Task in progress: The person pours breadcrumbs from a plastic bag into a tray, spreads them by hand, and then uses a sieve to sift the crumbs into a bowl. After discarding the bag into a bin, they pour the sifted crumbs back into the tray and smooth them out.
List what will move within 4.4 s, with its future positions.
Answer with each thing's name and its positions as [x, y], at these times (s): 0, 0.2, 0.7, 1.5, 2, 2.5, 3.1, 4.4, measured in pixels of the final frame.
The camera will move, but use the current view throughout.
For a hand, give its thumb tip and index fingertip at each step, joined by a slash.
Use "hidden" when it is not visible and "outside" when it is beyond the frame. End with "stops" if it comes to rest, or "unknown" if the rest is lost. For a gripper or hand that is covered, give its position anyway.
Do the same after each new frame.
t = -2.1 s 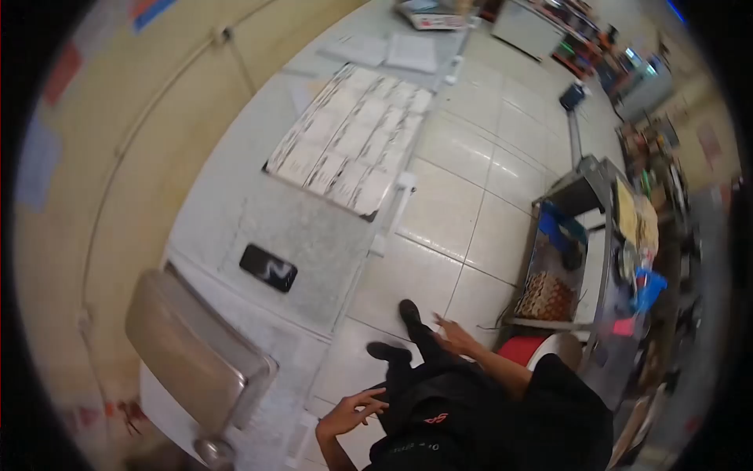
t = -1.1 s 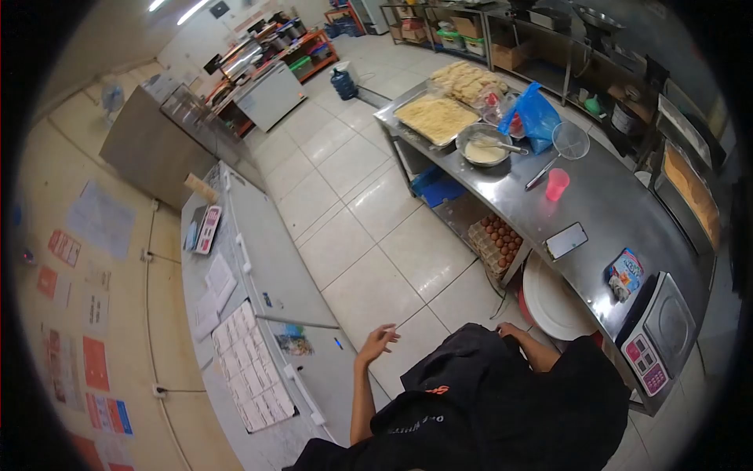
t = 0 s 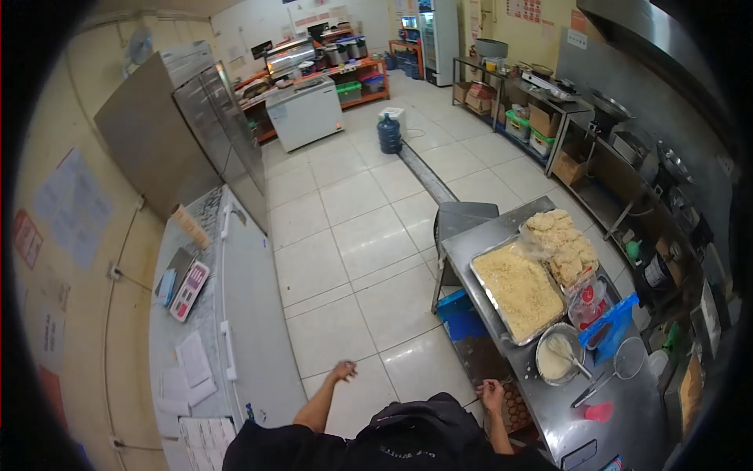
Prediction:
left hand: [357, 364]/[356, 365] [372, 301]/[371, 303] [394, 321]/[391, 326] [414, 252]/[414, 257] [498, 248]/[498, 247] [481, 258]/[479, 257] [471, 266]/[475, 258] [474, 265]/[467, 264]
right hand: [486, 382]/[484, 382] [505, 346]/[502, 347] [539, 253]/[544, 257] [533, 279]/[529, 284] [579, 272]/[576, 273] [558, 271]/[555, 273] [547, 268]/[545, 276] [523, 280]/[521, 288]

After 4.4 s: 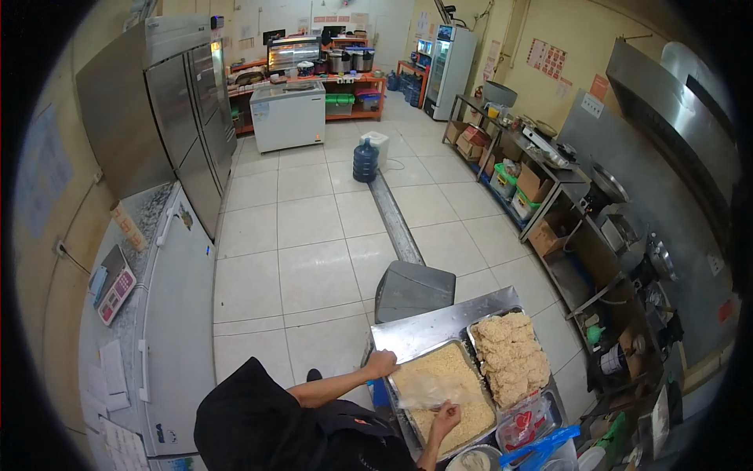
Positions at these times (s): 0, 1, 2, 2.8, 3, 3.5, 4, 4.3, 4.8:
left hand: [399, 368]/[392, 364] [394, 370]/[390, 364] [401, 370]/[397, 365] [410, 364]/[402, 365] [428, 390]/[427, 389] [414, 401]/[412, 406] [431, 411]/[425, 407] [425, 389]/[418, 387] [433, 388]/[426, 388]
right hand: [450, 402]/[445, 409] [451, 413]/[447, 418] [448, 422]/[444, 425] [458, 441]/[452, 441] [449, 433]/[443, 435] [442, 427]/[436, 431] [447, 420]/[443, 421] [445, 412]/[440, 420] [448, 414]/[444, 420]

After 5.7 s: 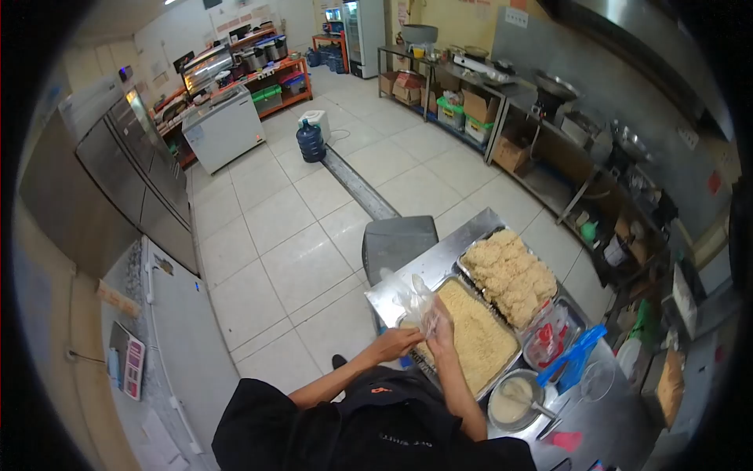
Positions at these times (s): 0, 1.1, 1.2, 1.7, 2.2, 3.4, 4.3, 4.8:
metal tray of breadcrumbs: [464, 338] [464, 338] [463, 340] [432, 342] [375, 348] [334, 356] [337, 359] [337, 365]
left hand: [417, 343]/[421, 338] [423, 368]/[417, 367] [436, 364]/[430, 362] [409, 356]/[408, 353] [347, 362]/[350, 362] [308, 383]/[302, 379] [310, 385]/[312, 382] [311, 389]/[310, 385]
right hand: [437, 304]/[430, 295] [482, 392]/[496, 388] [476, 397]/[490, 396] [443, 402]/[444, 406] [501, 346]/[514, 348] [442, 257]/[449, 243] [375, 313]/[373, 296] [396, 316]/[399, 297]

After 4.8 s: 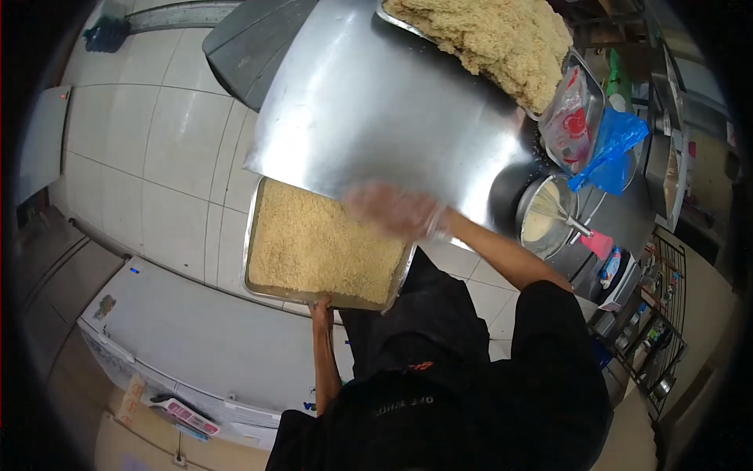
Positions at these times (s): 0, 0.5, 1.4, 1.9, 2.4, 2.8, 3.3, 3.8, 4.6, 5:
metal tray of breadcrumbs: [329, 243] [342, 258] [318, 305] [309, 326] [435, 204] [464, 166] [480, 168] [473, 174] stops
left hand: [329, 297]/[321, 289] [340, 295]/[335, 287] [334, 342]/[325, 329] [310, 348]/[303, 333] [396, 252]/[395, 244] [389, 209]/[390, 221] [382, 139]/[370, 148] [376, 144]/[369, 156] [379, 163]/[376, 166] [366, 207]/[361, 188]
right hand: [393, 155]/[381, 120] [385, 239]/[370, 213] [405, 315]/[404, 302] [405, 321]/[385, 312] [487, 224]/[468, 219] [519, 193]/[505, 191] [499, 242]/[498, 249] [477, 242]/[468, 243] [274, 269]/[273, 258] [440, 224]/[416, 224]

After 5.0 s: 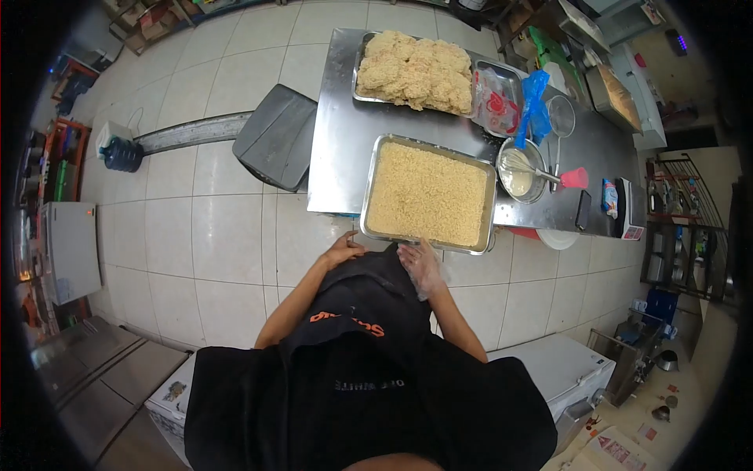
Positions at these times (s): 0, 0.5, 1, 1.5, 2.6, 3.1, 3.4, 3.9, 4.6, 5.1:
metal tray of breadcrumbs: [428, 194] [431, 194] [432, 195] [437, 189] [414, 191] [417, 188] [421, 169] [418, 163] stops
small clear plastic scrap: hidden hidden hidden hidden [308, 231] [259, 297] [277, 372] [245, 274] [256, 187] [247, 168]
left hand: [365, 246]/[359, 235] [384, 227]/[385, 215] [394, 219]/[394, 205] [384, 194]/[384, 192] [298, 226]/[291, 219] [249, 293]/[253, 292] [265, 373]/[272, 370] [228, 273]/[236, 269] [264, 177]/[261, 189] [246, 154]/[251, 163]
right hand: [420, 238]/[405, 245] [425, 236]/[420, 233] [433, 235]/[423, 227] [433, 220]/[422, 219] [403, 217]/[400, 219] [388, 233]/[396, 231] [382, 233]/[386, 225] [265, 261]/[275, 271] [313, 192]/[314, 187] [313, 189]/[315, 184]

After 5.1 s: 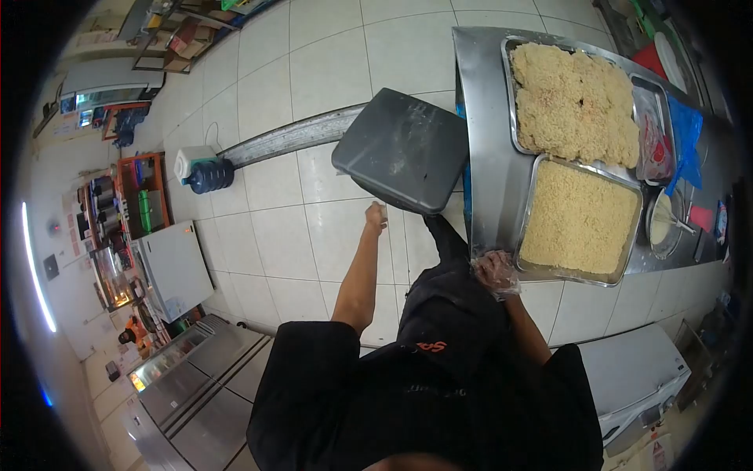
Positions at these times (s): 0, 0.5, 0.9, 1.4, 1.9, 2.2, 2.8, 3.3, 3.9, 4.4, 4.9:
metal tray of breadcrumbs: [580, 220] [580, 220] [580, 220] [586, 226] [576, 234] [574, 236] [572, 229] [578, 216] stops
wire sieve with handle: [696, 143] [696, 143] [696, 143] [696, 143] [696, 143] [696, 143] [696, 143] [696, 143] [712, 132] [679, 291] [632, 254]
small clear plastic scrap: [381, 214] [410, 246] hidden hidden hidden hidden hidden hidden hidden hidden hidden
left hand: [376, 199]/[385, 207] [401, 233]/[406, 231] [477, 285]/[480, 283] [531, 254]/[525, 251] [521, 264]/[518, 266] [519, 267]/[516, 269] [518, 261]/[515, 264] [526, 249]/[513, 245] [606, 296]/[602, 287] [645, 312]/[641, 287] [598, 345]/[592, 350]
right hand: [478, 267]/[479, 260] [482, 275]/[486, 273] [561, 291]/[568, 280] [641, 276]/[644, 268] [626, 285]/[625, 282] [625, 286]/[622, 283] [624, 276]/[616, 270] [684, 238]/[684, 228] [709, 169]/[710, 169] [684, 312]/[688, 291] [618, 302]/[617, 272]

